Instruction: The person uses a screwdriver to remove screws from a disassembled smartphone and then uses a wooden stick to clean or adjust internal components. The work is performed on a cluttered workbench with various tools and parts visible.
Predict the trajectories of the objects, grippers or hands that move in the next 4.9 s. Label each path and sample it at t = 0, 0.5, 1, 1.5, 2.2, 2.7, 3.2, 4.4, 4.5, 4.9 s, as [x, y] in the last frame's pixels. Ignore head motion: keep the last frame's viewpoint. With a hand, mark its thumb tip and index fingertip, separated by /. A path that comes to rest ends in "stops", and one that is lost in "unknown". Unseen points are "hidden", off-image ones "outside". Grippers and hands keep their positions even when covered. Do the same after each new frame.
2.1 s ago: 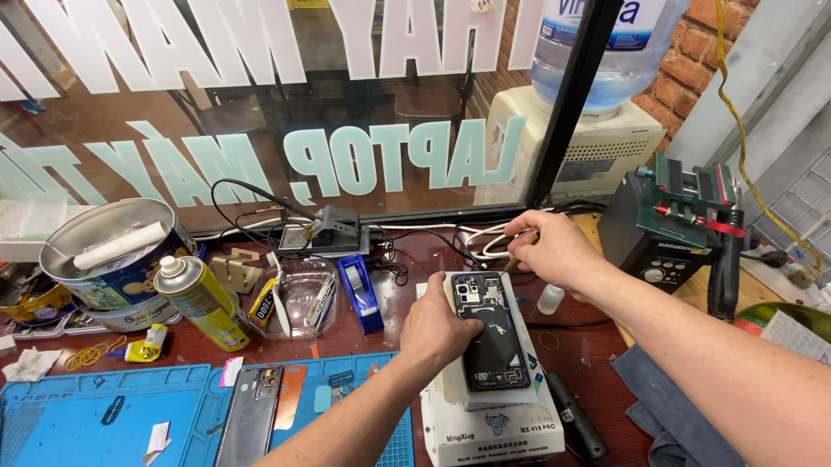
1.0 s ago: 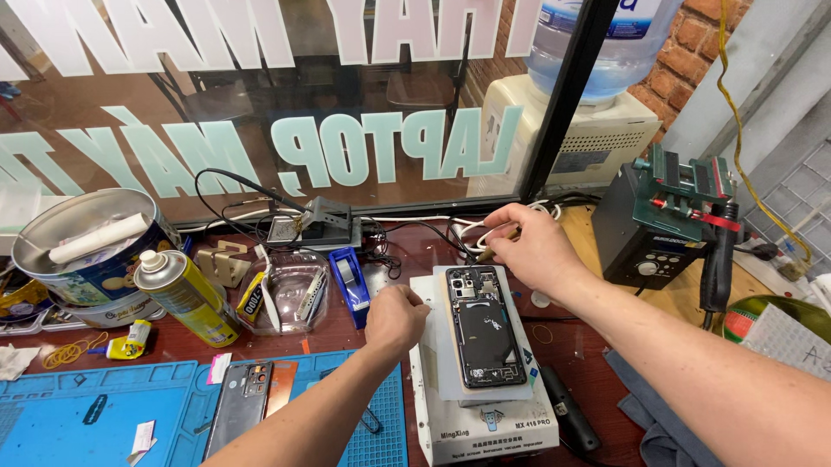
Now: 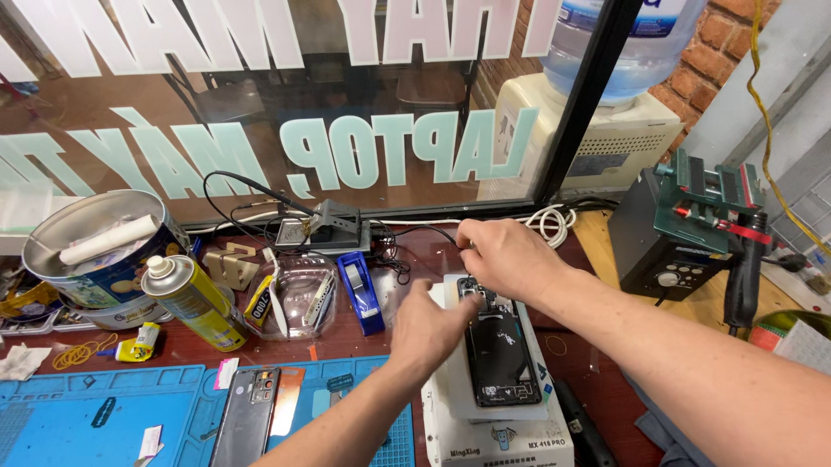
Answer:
left hand: [470, 305]/[425, 285] [489, 348]/[435, 281] [492, 346]/[442, 285] [489, 343]/[441, 284] [492, 346]/[441, 288] [490, 345]/[435, 284] [490, 344]/[436, 283] [490, 350]/[458, 294] stops
right hand: [465, 255]/[466, 243] [467, 262]/[447, 252] [458, 252]/[463, 250] [464, 255]/[466, 250] [478, 250]/[461, 249] [472, 253]/[465, 246] [471, 258]/[464, 250] [446, 274]/[423, 263] [451, 267]/[423, 260] [452, 260]/[434, 256]

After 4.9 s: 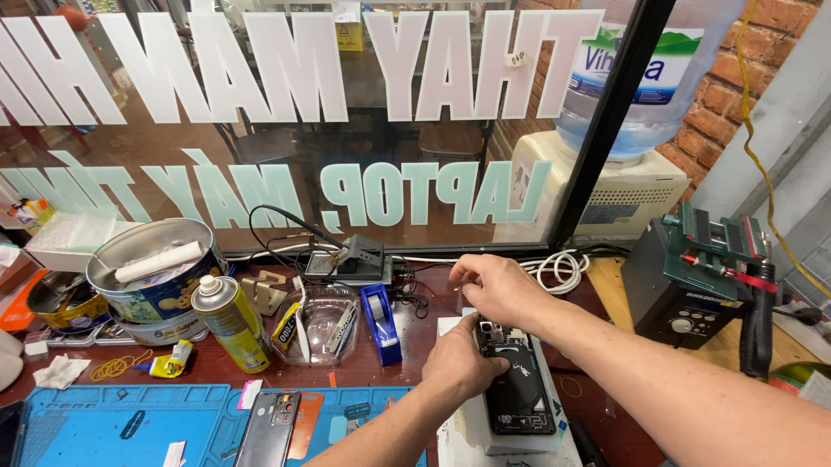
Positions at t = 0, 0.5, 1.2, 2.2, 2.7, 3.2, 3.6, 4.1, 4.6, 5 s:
small brass-colored screwdriver: hidden hidden [490, 292] [521, 285] [531, 285] [516, 287] [511, 288] [484, 289] stops
left hand: [508, 371]/[478, 316] [508, 371]/[478, 317] [508, 365]/[465, 310] [448, 339]/[447, 335] [450, 341]/[453, 336] [498, 346]/[463, 304] [499, 352]/[479, 311] stops
right hand: [475, 285]/[458, 281] [476, 288]/[457, 283] [491, 287]/[471, 281] [514, 278]/[509, 266] [522, 280]/[517, 266] [510, 282]/[503, 271] [507, 286]/[501, 277] [483, 283]/[478, 273] [478, 280]/[484, 274] [482, 282]/[475, 276]

